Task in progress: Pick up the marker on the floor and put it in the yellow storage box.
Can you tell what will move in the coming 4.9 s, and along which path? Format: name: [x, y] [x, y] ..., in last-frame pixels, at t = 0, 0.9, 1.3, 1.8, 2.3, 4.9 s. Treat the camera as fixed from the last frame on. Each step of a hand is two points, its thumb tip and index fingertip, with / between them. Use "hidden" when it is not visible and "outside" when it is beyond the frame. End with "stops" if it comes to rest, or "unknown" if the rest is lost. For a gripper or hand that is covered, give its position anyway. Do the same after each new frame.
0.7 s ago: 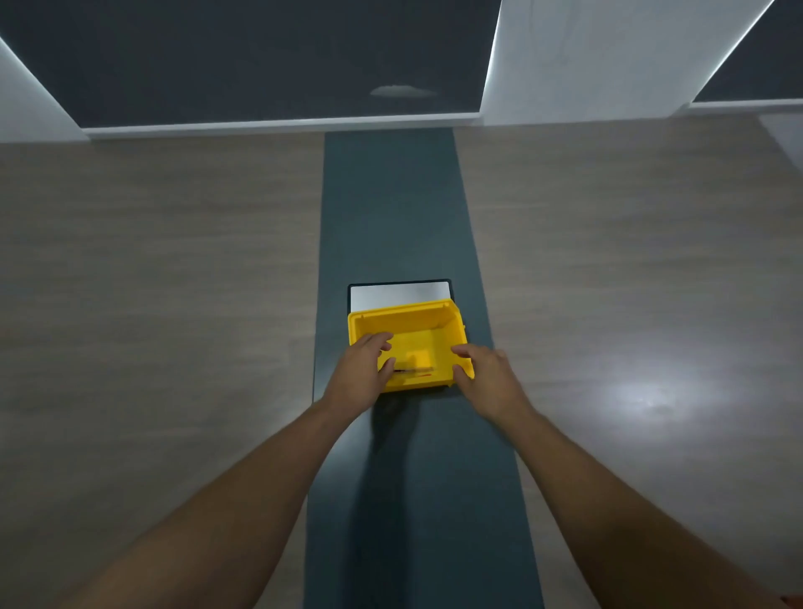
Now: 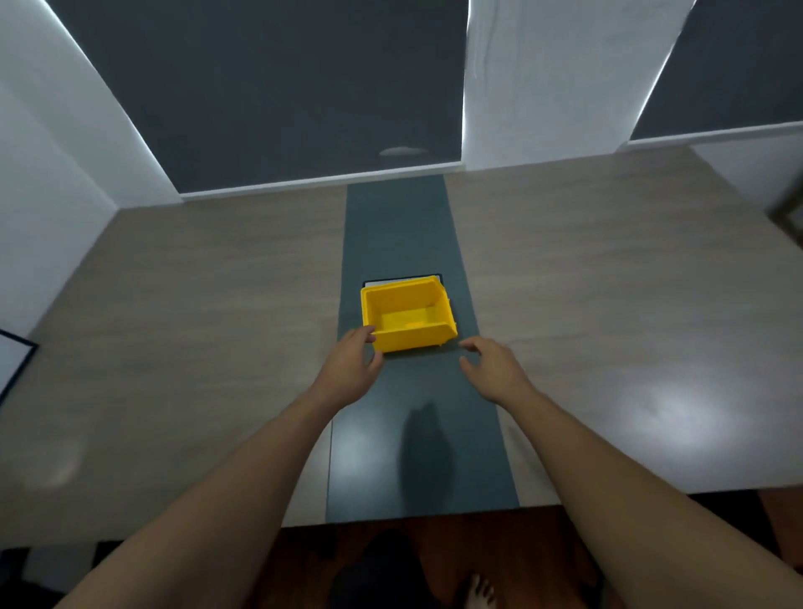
left hand: [381, 351]/[373, 327] [599, 592]/[607, 559] outside unknown
right hand: [462, 361]/[461, 348] outside outside unknown

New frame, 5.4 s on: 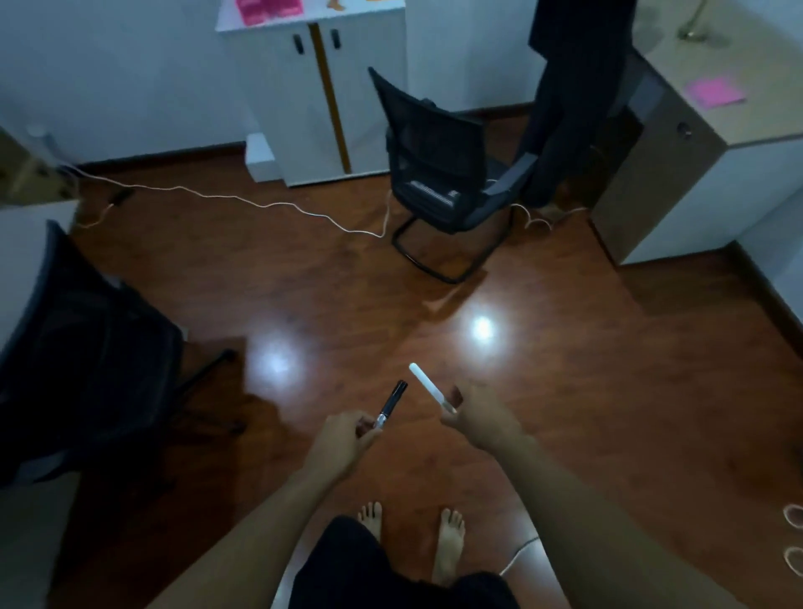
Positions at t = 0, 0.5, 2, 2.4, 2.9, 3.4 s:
black marker: [390, 404] [273, 447] outside outside outside outside
white pen: [430, 387] [309, 409] outside outside outside outside
left hand: [381, 426]/[380, 427] [253, 505]/[241, 516] outside outside outside outside
right hand: [440, 413]/[451, 399] [320, 431]/[324, 416] outside outside outside outside

